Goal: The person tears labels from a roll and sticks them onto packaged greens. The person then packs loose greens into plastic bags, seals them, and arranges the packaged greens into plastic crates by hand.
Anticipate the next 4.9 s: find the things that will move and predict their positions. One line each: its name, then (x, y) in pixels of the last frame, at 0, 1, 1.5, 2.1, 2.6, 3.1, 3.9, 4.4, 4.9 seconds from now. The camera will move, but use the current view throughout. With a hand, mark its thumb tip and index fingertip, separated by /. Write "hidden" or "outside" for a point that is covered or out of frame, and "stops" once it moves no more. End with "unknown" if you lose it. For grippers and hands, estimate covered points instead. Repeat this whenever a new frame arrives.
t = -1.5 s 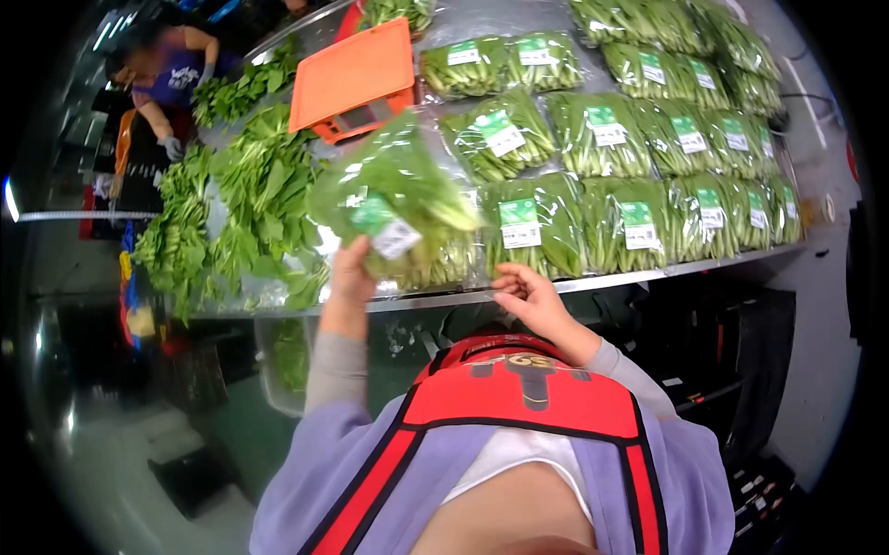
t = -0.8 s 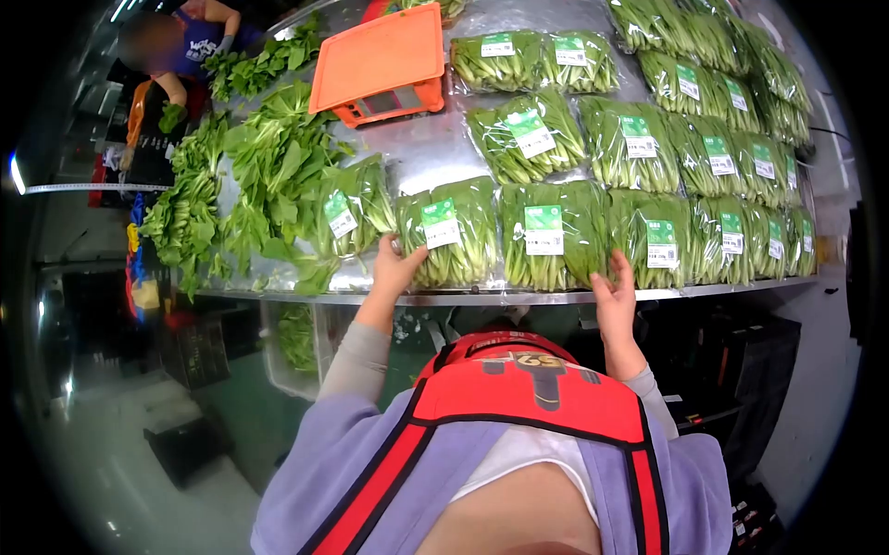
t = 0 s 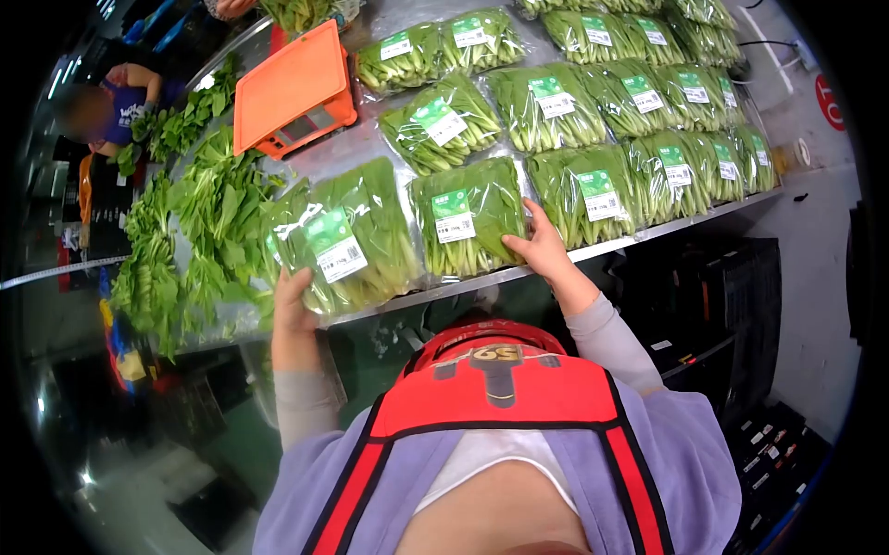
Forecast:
bag of leafy greens: (347, 239) (451, 221) (457, 85) (447, 99) (525, 143) (728, 425) (659, 483) (645, 471) (649, 484)
bag of leafy greens: (469, 218) (457, 151) hidden hidden hidden hidden hidden hidden hidden
bag of leafy greens: (440, 125) (440, 125) (440, 125) (429, 142) hidden hidden hidden hidden hidden
left hand: (316, 270)/(313, 240) (371, 190)/(388, 179) (443, 94)/(407, 52) (411, 84)/(386, 69) (448, 143)/(439, 118) (708, 399)/(721, 355) (622, 470)/(638, 451) (646, 434)/(629, 432) (651, 468)/(640, 466)
right hand: (509, 239)/(526, 201) (489, 247)/(492, 207) (517, 68)/(527, 67) (467, 133)/(454, 128) (542, 167)/(529, 154) (716, 426)/(719, 405) (651, 495)/(662, 499) (640, 482)/(646, 491) (638, 493)/(640, 499)

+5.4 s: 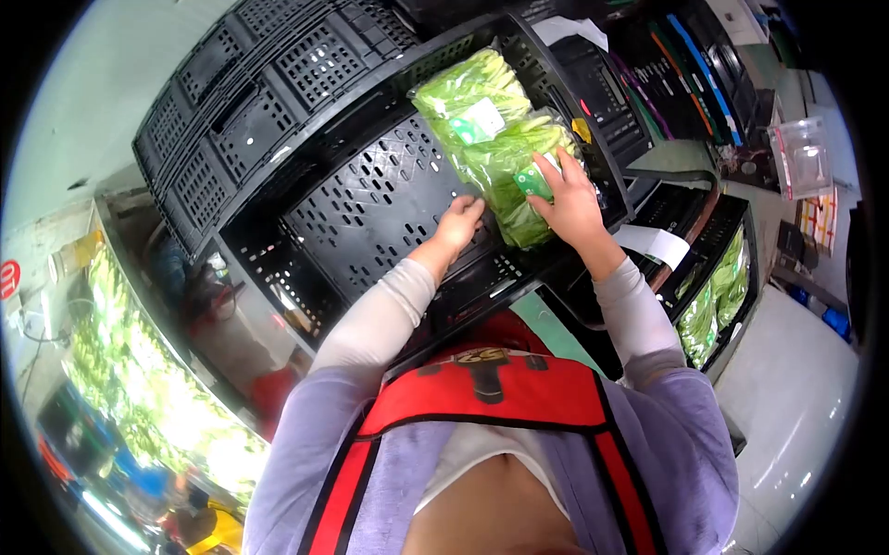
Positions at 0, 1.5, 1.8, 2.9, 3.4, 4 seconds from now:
bag of leafy greens: hidden (231, 458) (234, 467) (236, 477) (242, 464) hidden
bag of leafy greens: (182, 427) (182, 427) (182, 427) (185, 431) (185, 427) (242, 461)
left hand: (481, 199)/(477, 199) (221, 464)/(220, 463) (233, 477)/(233, 466) (209, 480)/(200, 477) (220, 473)/(219, 471) (238, 481)/(242, 468)
right hand: (534, 197)/(538, 154) (248, 447)/(239, 435) (245, 453)/(236, 437) (167, 431)/(170, 406) (172, 425)/(167, 399) (220, 470)/(219, 445)

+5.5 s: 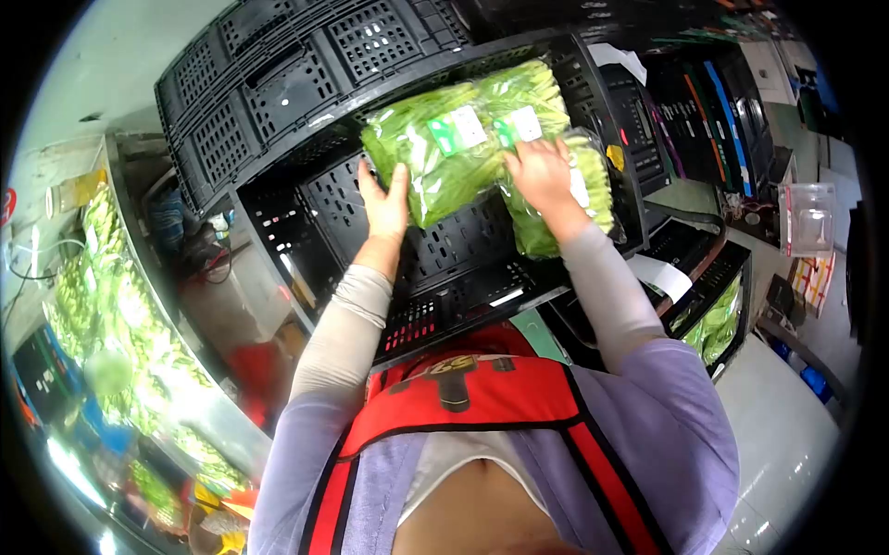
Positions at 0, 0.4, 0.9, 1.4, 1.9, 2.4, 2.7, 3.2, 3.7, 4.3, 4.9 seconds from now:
bag of leafy greens: (431, 150) (427, 154) (415, 162) (425, 155) stops
bag of leafy greens: hidden hidden (179, 356) (181, 357) (198, 365) (521, 144) (541, 119) (515, 98) (517, 100) stops
left hand: (409, 167)/(365, 157) (414, 214)/(393, 169) (159, 370)/(147, 380) (170, 392)/(161, 378) (174, 419)/(158, 395) (353, 327)/(345, 266) (374, 298)/(368, 256) (395, 274)/(386, 236) (344, 303)/(336, 268) (130, 364)/(138, 369) (134, 349)/(141, 347)
right hand: (508, 157)/(518, 145) (472, 151)/(479, 114) (408, 160)/(410, 125) (239, 379)/(228, 361) (210, 388)/(203, 368) (586, 133)/(562, 117) (607, 113)/(578, 95) (575, 85)/(598, 62) (494, 119)/(488, 84) (171, 307)/(171, 290) (133, 315)/(140, 295)

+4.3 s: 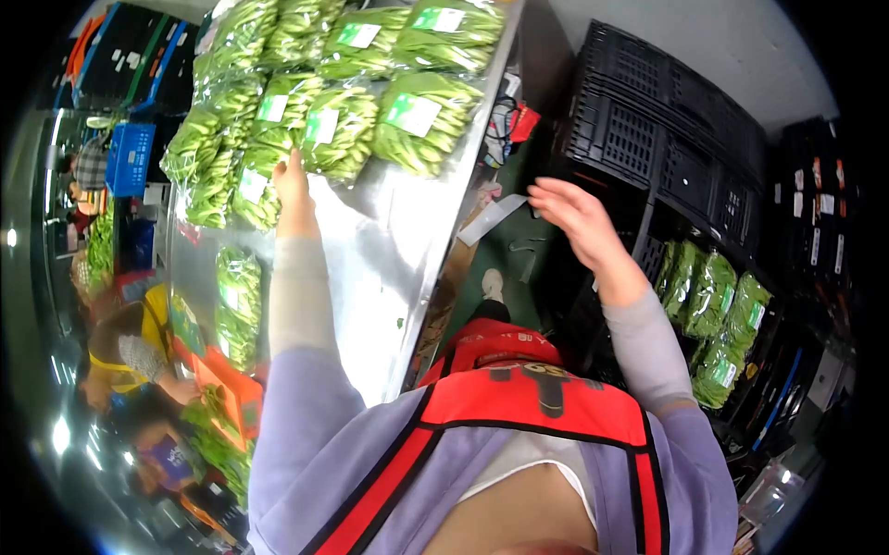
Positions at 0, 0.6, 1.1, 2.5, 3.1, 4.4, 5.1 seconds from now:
bag of leafy greens: (338, 132) (332, 134) (336, 157) (328, 139) (638, 211) hidden hidden
bag of leafy greens: (424, 122) (412, 115) (452, 117) (364, 173) (553, 220) (664, 375) (660, 358)
left hand: (294, 149)/(282, 162) (319, 143)/(313, 150) (316, 164)/(323, 157) (329, 163)/(345, 160) (516, 200)/(523, 159) (640, 333)/(638, 330) (650, 342)/(647, 346)
right hand: (548, 201)/(540, 183) (414, 127)/(433, 122) (481, 134)/(498, 110) (381, 179)/(417, 129) (596, 275)/(616, 188) (693, 400)/(708, 384) (690, 361)/(699, 345)

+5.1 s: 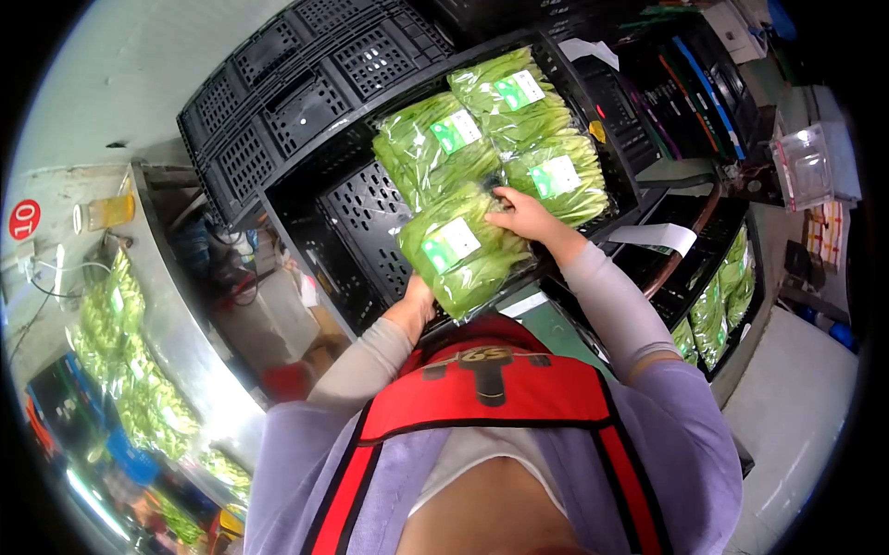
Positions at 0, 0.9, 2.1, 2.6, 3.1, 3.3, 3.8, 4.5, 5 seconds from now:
bag of leafy greens: (463, 250) (465, 247) (479, 231) (443, 266) hidden hidden hidden hidden hidden
bag of leafy greens: (175, 408) (175, 408) (175, 408) (175, 408) (175, 408) (175, 408) (174, 407) (213, 433) (230, 451)
bag of leafy greens: (142, 363) (142, 363) (142, 363) (142, 363) (142, 363) (142, 363) (141, 367) (166, 405) (202, 422)
left hand: (438, 249)/(452, 248) (417, 225)/(438, 225) (478, 265)/(459, 252) (265, 387)/(264, 370) (252, 464)/(255, 455) (247, 461)/(251, 452) (191, 422)/(198, 416) (239, 449)/(243, 442) (254, 458)/(255, 454)
right hand: (490, 220)/(497, 188) (499, 222)/(510, 186) (471, 207)/(472, 175) (384, 193)/(385, 172) (186, 375)/(194, 365) (166, 364)/(177, 353) (159, 370)/(162, 371) (174, 406)/(174, 406) (153, 340)/(144, 331)

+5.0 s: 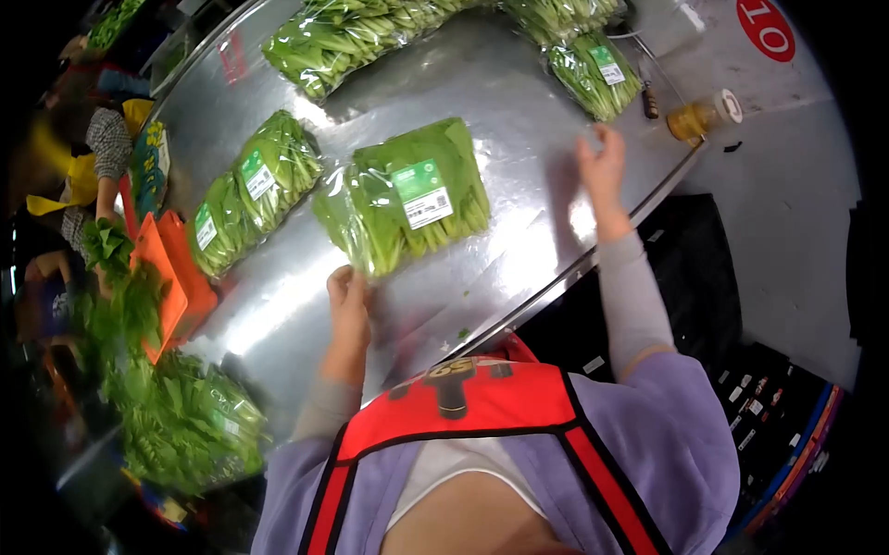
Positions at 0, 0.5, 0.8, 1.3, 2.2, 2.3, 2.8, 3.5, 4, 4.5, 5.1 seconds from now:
bag of leafy greens: (354, 222) (354, 219) (338, 254) (344, 248) (392, 204) (421, 206) (481, 197) (507, 184) (507, 183) (506, 187) (507, 217)
bag of leafy greens: (424, 187) (424, 187) (424, 187) (387, 208) (479, 242) (511, 249) (550, 221) (651, 166) (618, 151) stops
bag of leafy greens: (597, 76) (595, 78) (521, 147) (513, 155) (513, 155) (513, 155) (513, 155) hidden hidden hidden hidden
left hand: (357, 275)/(356, 269) (370, 242)/(372, 259) (337, 272)/(349, 279) (319, 234)/(346, 225) (400, 227)/(430, 213) (435, 230)/(460, 219) (480, 195)/(507, 196) (463, 182)/(470, 177) (458, 181)/(461, 176) (451, 170)/(471, 167) (467, 195)/(476, 186)
right hand: (577, 143)/(591, 132) (597, 119)/(604, 120) (505, 208)/(509, 206) (425, 194)/(444, 158) (531, 249)/(555, 199) (569, 249)/(582, 210) (605, 217)/(596, 187) (688, 188)/(690, 170) (600, 153)/(606, 146) (567, 184)/(558, 174) (576, 209)/(558, 199)

